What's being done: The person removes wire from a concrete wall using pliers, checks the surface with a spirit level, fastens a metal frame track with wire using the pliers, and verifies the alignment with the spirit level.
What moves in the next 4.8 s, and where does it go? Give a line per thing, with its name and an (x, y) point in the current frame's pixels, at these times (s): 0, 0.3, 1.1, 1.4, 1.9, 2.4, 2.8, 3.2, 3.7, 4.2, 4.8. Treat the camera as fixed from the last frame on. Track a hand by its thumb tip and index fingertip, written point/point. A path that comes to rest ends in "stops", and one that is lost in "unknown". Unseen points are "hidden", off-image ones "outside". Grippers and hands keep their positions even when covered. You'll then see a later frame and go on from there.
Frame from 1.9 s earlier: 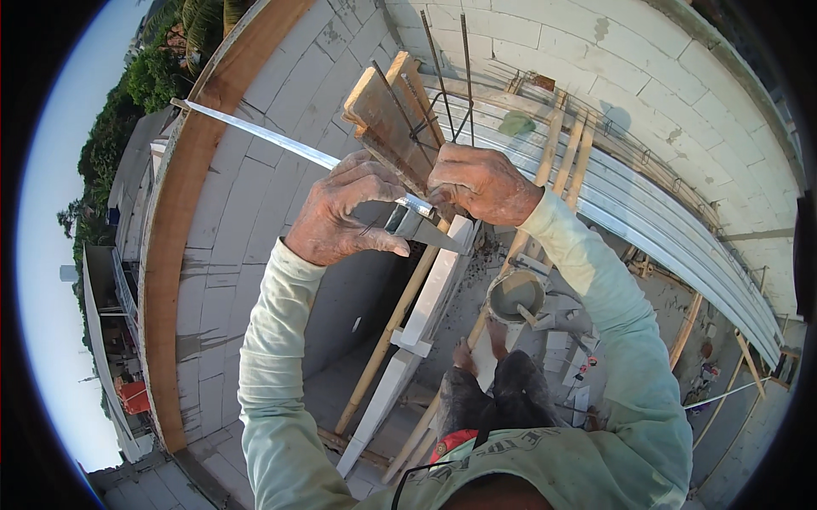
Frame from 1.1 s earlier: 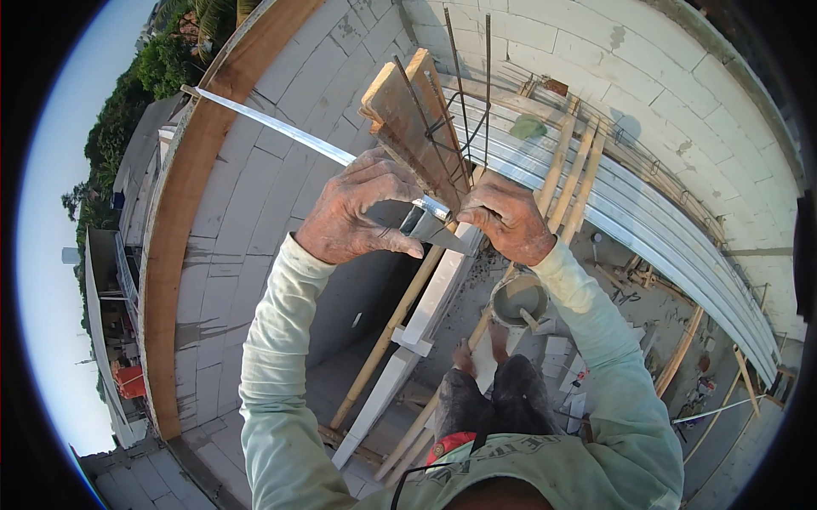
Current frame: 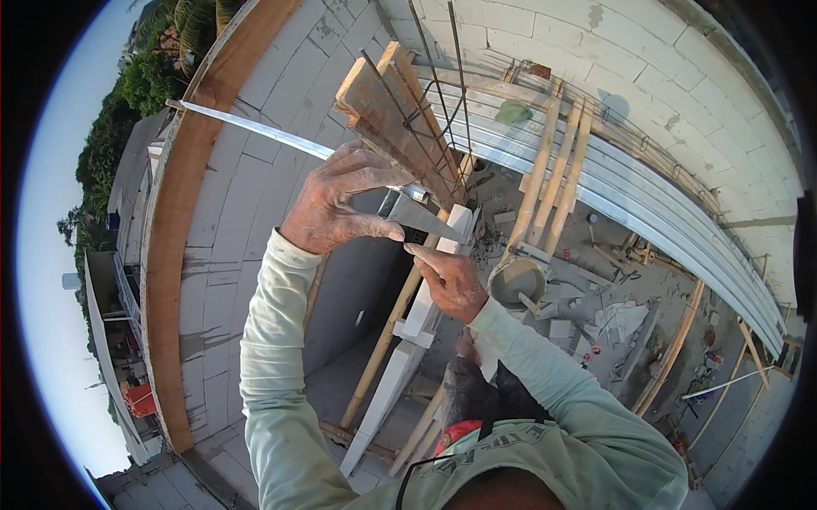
thin tie wire: (400, 235) (392, 240) (389, 244) (389, 255) (394, 261) (428, 246) (441, 218) (442, 197) (430, 182) (403, 178) (407, 179)
long shiny metal channel: (288, 139) (288, 140) (287, 139) (286, 138) (284, 137) (277, 141) (281, 140) (286, 140) (288, 139) (278, 138) (272, 139)
left hand: (397, 245)/(404, 177) (398, 245)/(404, 175) (398, 242)/(400, 176) (399, 239)/(402, 174) (396, 240)/(402, 171) (399, 241)/(405, 173) (398, 242)/(406, 175) (400, 241)/(404, 176) (401, 239)/(404, 176) (393, 219)/(408, 166) (406, 217)/(417, 169)
right hand: (419, 261)/(410, 244) (406, 256)/(401, 242) (405, 266)/(402, 254) (401, 297)/(392, 280) (409, 304)/(394, 288) (463, 275)/(451, 262) (478, 219)/(470, 210) (472, 193)/(463, 181) (454, 171)/(448, 160) (424, 155)/(409, 148) (426, 179)/(419, 160)

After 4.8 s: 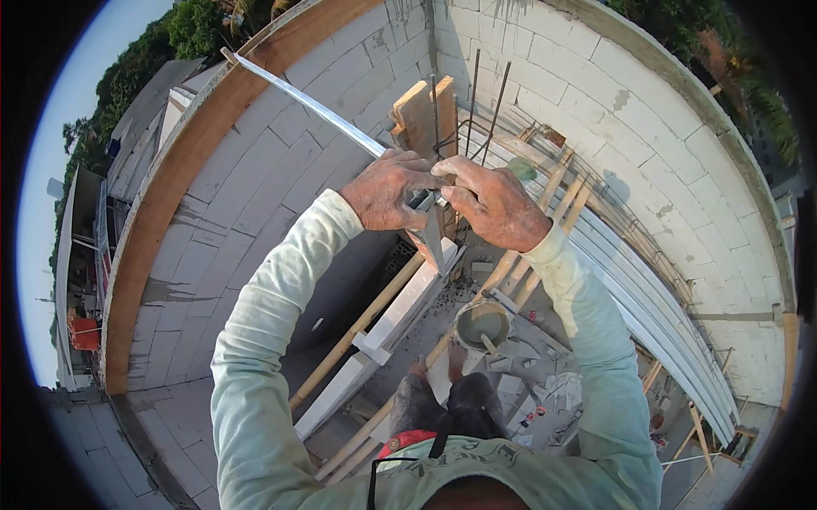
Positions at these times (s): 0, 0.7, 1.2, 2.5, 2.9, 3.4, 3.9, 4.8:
thin tie wire: (434, 185) (442, 190) (445, 189) (455, 186) (454, 182) (449, 179) (450, 171) (457, 167)
long shiny metal channel: (329, 116) (320, 114) (324, 117) (324, 116) (323, 119) (320, 116) (315, 117) (304, 108)
left hand: (418, 219)/(438, 183) (419, 216)/(441, 178) (423, 213)/(441, 178) (447, 194)/(453, 182) (441, 193)/(455, 182) (443, 193)/(455, 156) (443, 181)/(455, 164) (446, 181)/(458, 150)
right hand: (450, 188)/(447, 173) (458, 172)/(461, 173) (459, 177)/(462, 179) (474, 179)/(479, 165) (474, 189)/(463, 179) (474, 182)/(467, 181) (467, 179)/(458, 166) (463, 166)/(465, 173)

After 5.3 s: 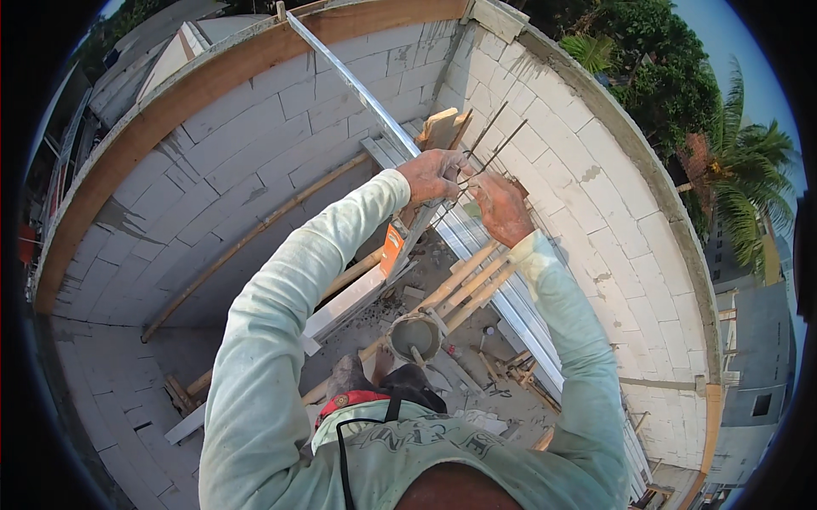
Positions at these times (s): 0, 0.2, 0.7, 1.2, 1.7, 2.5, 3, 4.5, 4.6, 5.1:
long shiny metal channel: (363, 93) (362, 94) (361, 94) (362, 95) (364, 96) (364, 96) (366, 100) (388, 117) (392, 131) (392, 131)
left hand: (450, 191)/(464, 173) (451, 190)/(464, 172) (452, 190)/(464, 165) (453, 189)/(464, 168) (457, 190)/(465, 169) (453, 194)/(463, 168) (454, 190)/(464, 171) (438, 174)/(436, 149) (379, 197)/(376, 174) (308, 372)/(304, 363)
right hand: (473, 189)/(473, 180) (470, 186)/(472, 179) (469, 203)/(473, 201) (470, 210)/(479, 211) (470, 194)/(473, 189) (473, 200)/(479, 204) (461, 212)/(474, 224) (482, 183)/(471, 167) (481, 181)/(472, 167) (502, 177)/(505, 154)

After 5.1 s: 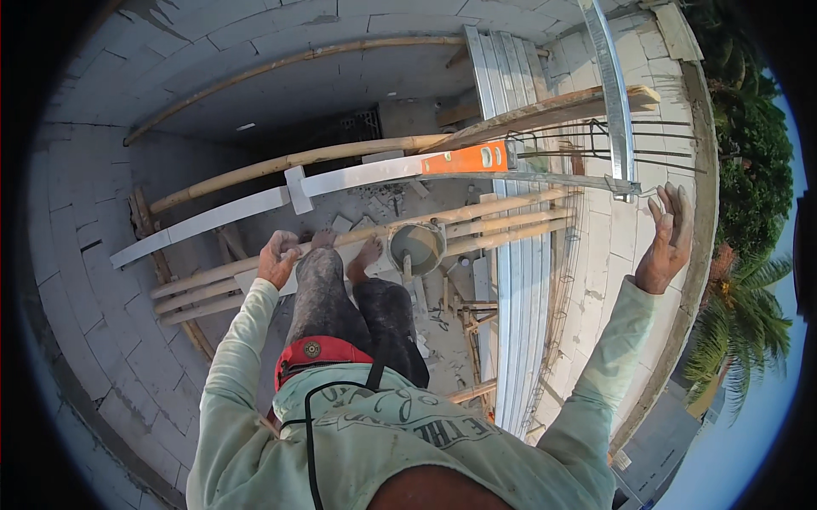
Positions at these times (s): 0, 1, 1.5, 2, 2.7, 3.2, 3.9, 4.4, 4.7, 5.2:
blue-handled pliers: hidden hidden hidden hidden hidden hidden (524, 272) (457, 216) (454, 223) (469, 187)
left hand: (294, 251)/(294, 236) (348, 248)/(344, 239) (344, 245)/(340, 234) (337, 231)/(338, 218) (349, 217)/(350, 204) (350, 223)/(351, 210) (396, 205)/(408, 184) (458, 222)/(473, 213) (461, 224)/(475, 219) (442, 154)/(450, 127)
right hand: (669, 209)/(677, 186) (389, 281)/(404, 269) (382, 278)/(395, 265) (450, 231)/(458, 226) (440, 256)/(441, 255) (458, 259)/(459, 257) (503, 274)/(501, 275) (436, 231)/(437, 225) (426, 228)/(429, 218) (450, 182)/(455, 189)

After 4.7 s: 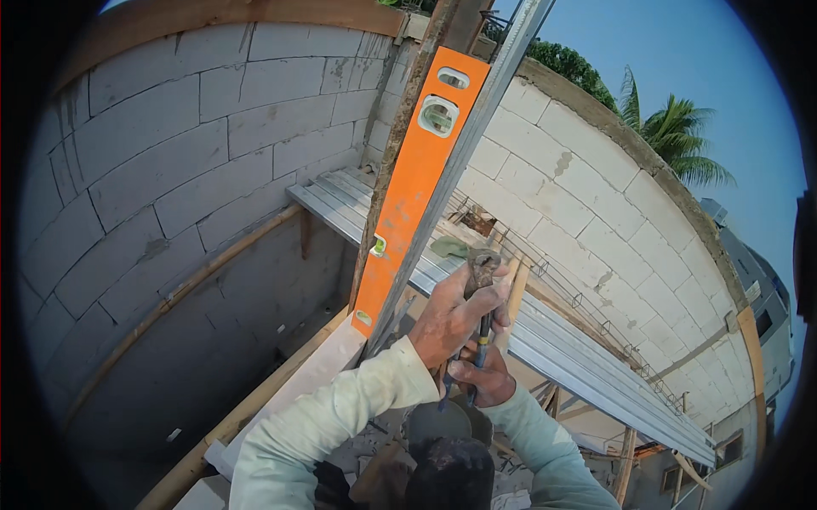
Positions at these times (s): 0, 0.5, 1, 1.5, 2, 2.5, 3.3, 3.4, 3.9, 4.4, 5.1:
blue-handled pliers: (483, 306) (434, 288) (413, 316) (407, 318) (405, 319) (405, 320) (404, 321) (404, 320) (404, 321) (408, 320) (399, 327)
orange spirit level: (406, 198) (406, 198) (412, 208) (405, 212) (407, 212) (401, 206) (407, 214) (407, 213) (406, 217) (418, 202) (416, 173)
dull grey metal frame track: (465, 147) (465, 147) (480, 169) (469, 182) (462, 196) (456, 214) (452, 210) (451, 209) (453, 200) (462, 193) (477, 133)
left hand: (499, 282)/(498, 269) (367, 267)/(347, 243) (383, 259)/(376, 276) (381, 257)/(373, 276) (385, 255)/(380, 274) (382, 249)/(384, 260) (382, 256)/(379, 272) (383, 256)/(379, 273) (381, 257)/(377, 275) (386, 254)/(382, 272) (450, 219)/(382, 153)
right hand: (453, 363)/(438, 352) (408, 308)/(422, 311) (391, 323)/(393, 320) (388, 324)/(400, 323) (389, 325)/(397, 322) (389, 325)/(392, 320) (387, 327)/(395, 322) (387, 326)/(394, 322) (387, 327)/(395, 324) (389, 324)/(403, 324) (383, 328)/(385, 328)

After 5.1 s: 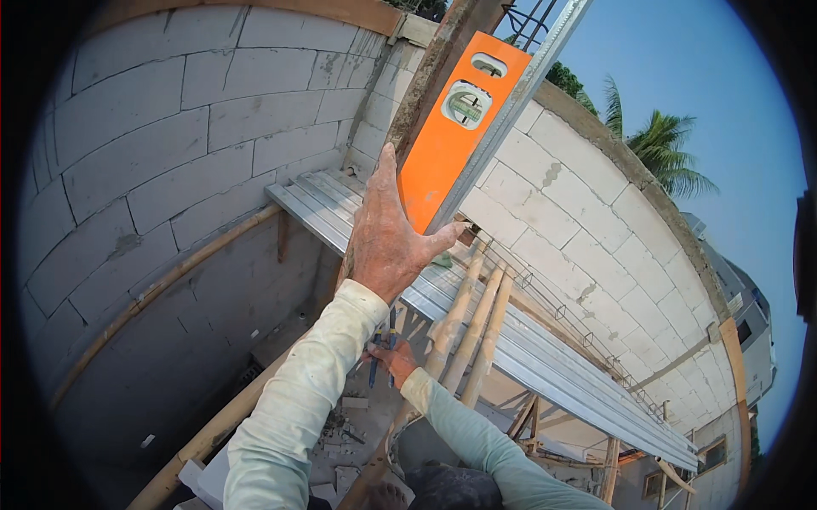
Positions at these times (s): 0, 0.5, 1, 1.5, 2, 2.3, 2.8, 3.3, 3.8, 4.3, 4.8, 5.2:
blue-handled pliers: (387, 342) (439, 295) (631, 118) (681, 12) outside outside outside outside outside outside stops
orange spirit level: (431, 172) (430, 173) (422, 219) (425, 251) (457, 237) (464, 238) (453, 251) (444, 252) (441, 246) (446, 241) stops
dull grey metal frame track: (497, 134) (514, 97) (531, 107) (555, 117) (581, 141) (586, 137) (578, 134) (569, 135) (578, 172) (586, 167) stops
left hand: (461, 228)/(390, 146) (444, 226)/(394, 154) (439, 251)/(396, 183) (442, 258)/(397, 198) (460, 260)/(409, 194) (457, 259)/(409, 195) (454, 274)/(407, 205) (454, 264)/(405, 203) (478, 235)/(388, 182) (444, 422)/(366, 389) (414, 476)/(368, 461) (410, 476)/(370, 461)
right hand: (369, 342)/(371, 342) (418, 316)/(423, 314) (590, 116)/(588, 118) outside outside outside outside outside outside outside stops

